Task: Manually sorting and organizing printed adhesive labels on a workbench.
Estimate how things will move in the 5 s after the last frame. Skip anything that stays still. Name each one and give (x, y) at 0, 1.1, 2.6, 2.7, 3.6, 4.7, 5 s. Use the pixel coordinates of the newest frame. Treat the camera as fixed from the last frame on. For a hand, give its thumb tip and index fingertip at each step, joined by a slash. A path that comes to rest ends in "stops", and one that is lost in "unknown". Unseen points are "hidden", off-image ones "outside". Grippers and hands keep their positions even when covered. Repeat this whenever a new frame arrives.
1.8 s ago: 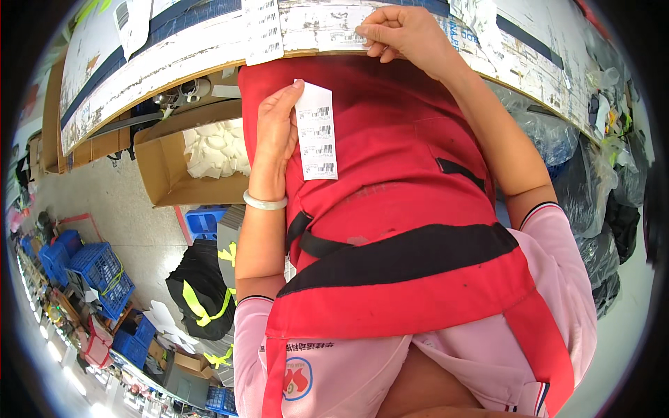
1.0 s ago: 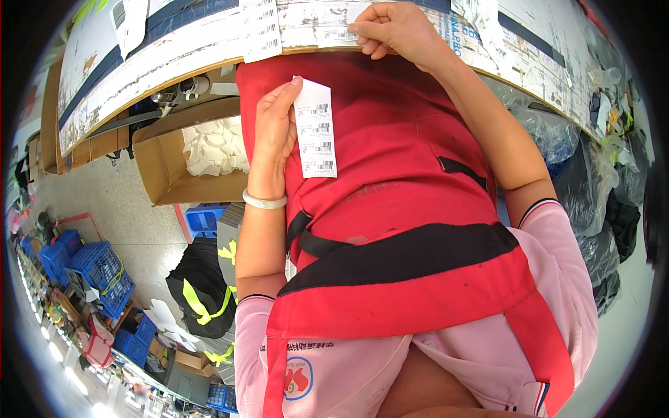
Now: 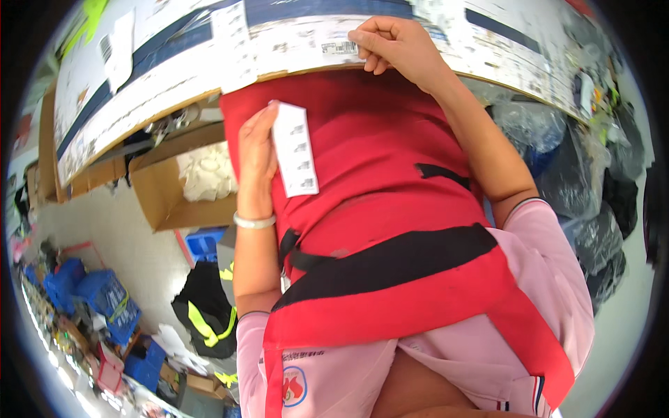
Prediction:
short white label backing strip: (295, 149) (302, 139) (303, 140) (303, 141) (304, 139) (303, 126) (309, 130)
small barcode sticker: (292, 131) (294, 122) (303, 57) (304, 57) (312, 53) hidden hidden
small barcode sticker: (295, 149) (301, 137) (299, 136) (299, 136) (302, 133) (293, 115) (295, 123)
small barcode sticker: (298, 167) (308, 154) (306, 153) (306, 153) (308, 150) (310, 130) (316, 136)
small barcode sticker: (301, 185) (316, 171) (313, 169) (313, 170) (315, 169) (322, 141) (326, 146)
left hand: (272, 108)/(283, 108) (278, 112)/(283, 95) (287, 110)/(304, 112) (287, 109)/(304, 111) (284, 104)/(307, 107) (295, 119)/(300, 109) (310, 127)/(313, 120)
right hand: (357, 37)/(359, 46) (308, 126)/(313, 132) (321, 44)/(327, 51) (320, 45)/(326, 51) (325, 43)/(329, 51) (310, 120)/(313, 124) (314, 111)/(314, 109)

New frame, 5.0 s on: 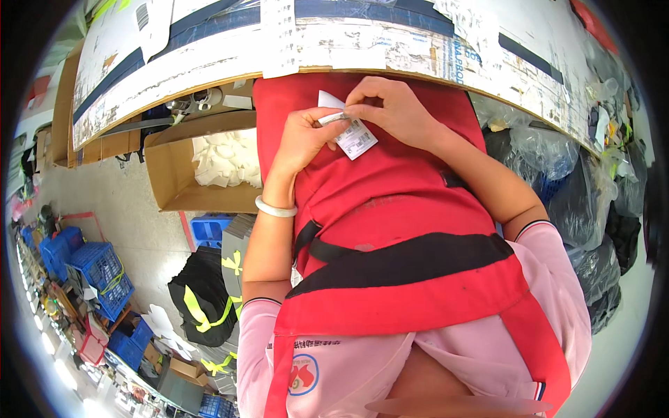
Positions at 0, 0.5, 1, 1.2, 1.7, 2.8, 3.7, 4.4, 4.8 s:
short white label backing strip: (345, 126) (335, 119) (335, 134) (336, 135) (335, 134) (337, 130) (340, 113) (337, 131) (337, 131)
small barcode sticker: (332, 118) (360, 58) (351, 55) (351, 55) (351, 56) (503, 61) hidden hidden hidden
small barcode sticker: (350, 134) (337, 124) (338, 149) (338, 148) (337, 148) (340, 136) (347, 112) (352, 57) (351, 57)
small barcode sticker: (359, 145) (338, 137) (341, 165) (342, 164) (341, 164) (345, 154) (353, 125) (346, 156) (347, 156)
left hand: (346, 124)/(349, 118) (310, 93)/(343, 117) (316, 95)/(344, 113) (317, 94)/(344, 114) (319, 93)/(344, 112) (332, 116)/(340, 110) (333, 111)/(343, 122) (327, 100)/(344, 118) (329, 102)/(345, 117)
right hand: (355, 110)/(354, 107) (375, 50)/(376, 55) (365, 49)/(369, 53) (365, 48)/(370, 53) (364, 48)/(369, 52) (495, 67)/(505, 68) (363, 96)/(360, 95) (371, 48)/(373, 55) (370, 47)/(373, 54)

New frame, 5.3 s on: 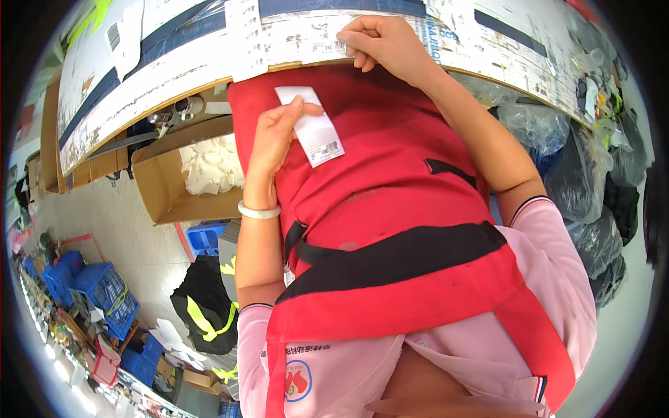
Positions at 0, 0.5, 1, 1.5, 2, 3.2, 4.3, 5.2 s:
short white label backing strip: (311, 126) (308, 117) (294, 100) (306, 103) (306, 122) (308, 120) (299, 118) (183, 171)
small barcode sticker: (327, 46) (491, 50) hidden hidden hidden hidden hidden hidden
small barcode sticker: (325, 152) (324, 144) (313, 110) (322, 116) (319, 51) (321, 48) (463, 48) hidden
left hand: (299, 100)/(319, 113) (318, 126)/(319, 104) (302, 107)/(311, 102) (306, 108)/(317, 122) (297, 99)/(318, 114) (302, 102)/(319, 114) (289, 100)/(304, 107) (198, 161)/(198, 155)
right hand: (342, 39)/(343, 45) (474, 49)/(485, 47) (325, 109)/(327, 115) (333, 97)/(331, 96) (333, 40)/(337, 45) (337, 39)/(337, 45) (463, 56)/(468, 43) (386, 59)/(382, 44)

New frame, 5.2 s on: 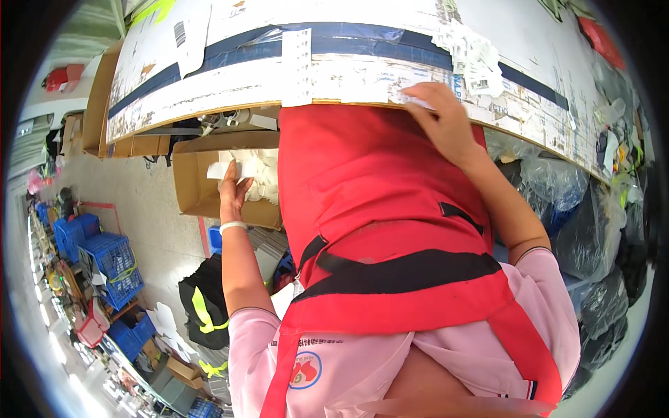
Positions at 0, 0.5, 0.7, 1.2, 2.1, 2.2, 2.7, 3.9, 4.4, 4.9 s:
long white barcode label strip: (297, 68) (297, 68) (293, 70) (288, 78) (319, 181) (322, 183) (326, 173) (327, 181) (326, 179) (337, 180)
stack of white label strips: hidden hidden hidden (303, 73) (292, 81) stops
small barcode sticker: hidden hidden hidden hidden (321, 143) (326, 144) (331, 138) (343, 143) (338, 135) (360, 89)
small barcode sticker: hidden hidden hidden hidden (323, 160) (326, 162) (330, 154) (327, 148) (327, 146) (340, 149)
small barcode sticker: hidden hidden hidden hidden (320, 175) (324, 179) (327, 170) (326, 165) (327, 163) (338, 165)
small barcode sticker: hidden hidden hidden hidden (320, 189) (323, 195) (325, 185) (326, 182) (327, 180) (337, 182)
left hand: (238, 165)/(238, 159) (264, 185)/(265, 180) (261, 167)/(262, 162) (262, 120)/(299, 129) (327, 148)/(330, 143) (328, 144)/(332, 142) (333, 139)/(332, 136) (308, 151)/(315, 149) (311, 148)/(316, 149) (325, 150)/(330, 149)
right hand: (413, 107)/(412, 93) (306, 110)/(302, 100) (303, 104)/(302, 97) (306, 117)/(301, 114) (344, 133)/(340, 136) (349, 137)/(344, 142) (357, 127)/(352, 132) (349, 135)/(354, 132) (347, 126)/(353, 124) (372, 83)/(376, 88)

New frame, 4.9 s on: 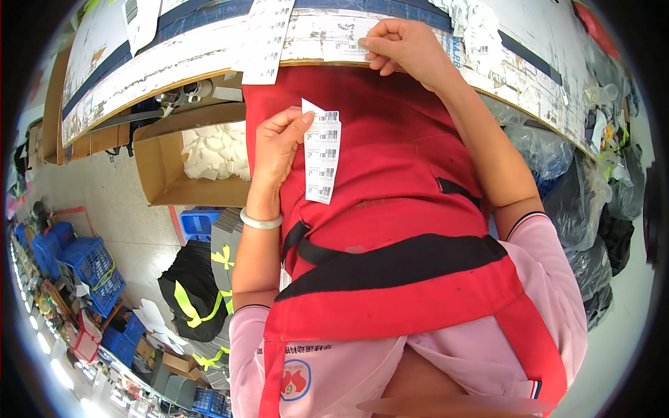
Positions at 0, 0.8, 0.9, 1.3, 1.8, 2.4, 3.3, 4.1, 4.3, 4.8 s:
small barcode sticker: (348, 47) (342, 50) (342, 50) (338, 51) (467, 38) hidden hidden hidden hidden hidden
small barcode sticker: (324, 116) (322, 114) (322, 114) (322, 114) (313, 116) (325, 112) (349, 47) (341, 49) (340, 49) (405, 36)
left hand: (307, 118)/(313, 116) (305, 114)/(313, 114) (305, 114)/(313, 114) (303, 114)/(310, 114) (296, 119)/(300, 114) (307, 114)/(313, 112) (303, 101)/(314, 107) unknown

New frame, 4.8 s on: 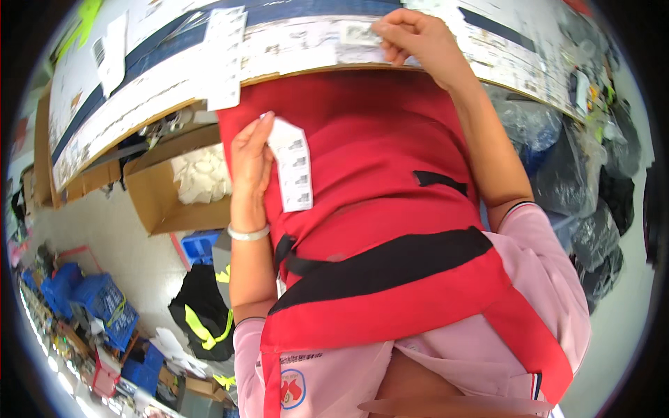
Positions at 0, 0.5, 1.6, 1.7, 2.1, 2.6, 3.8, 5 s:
long white barcode label strip: (293, 164) (289, 160) (297, 152) (300, 150) (311, 161) (310, 160) (299, 159) (302, 141)
small barcode sticker: (360, 32) (449, 26) hidden hidden hidden hidden hidden hidden
small barcode sticker: (291, 145) (288, 145) (295, 138) (298, 136) (306, 62) (300, 59) (420, 23) hidden
small barcode sticker: (294, 163) (291, 163) (298, 156) (301, 155) (308, 151) (307, 151) (297, 155) (291, 129)
left hand: (267, 119)/(278, 118) (264, 116)/(275, 118) (293, 130)/(297, 127) (296, 131)/(299, 127) (262, 112)/(295, 125) (266, 113)/(294, 124) (276, 136)/(282, 122) (295, 131)/(303, 130)
right hand: (379, 26)/(380, 34) (438, 36)/(450, 37) (307, 126)/(315, 130) (309, 115)/(314, 117) (322, 52)/(323, 56) (316, 46)/(321, 53) (435, 26)/(436, 32) (311, 118)/(311, 116)

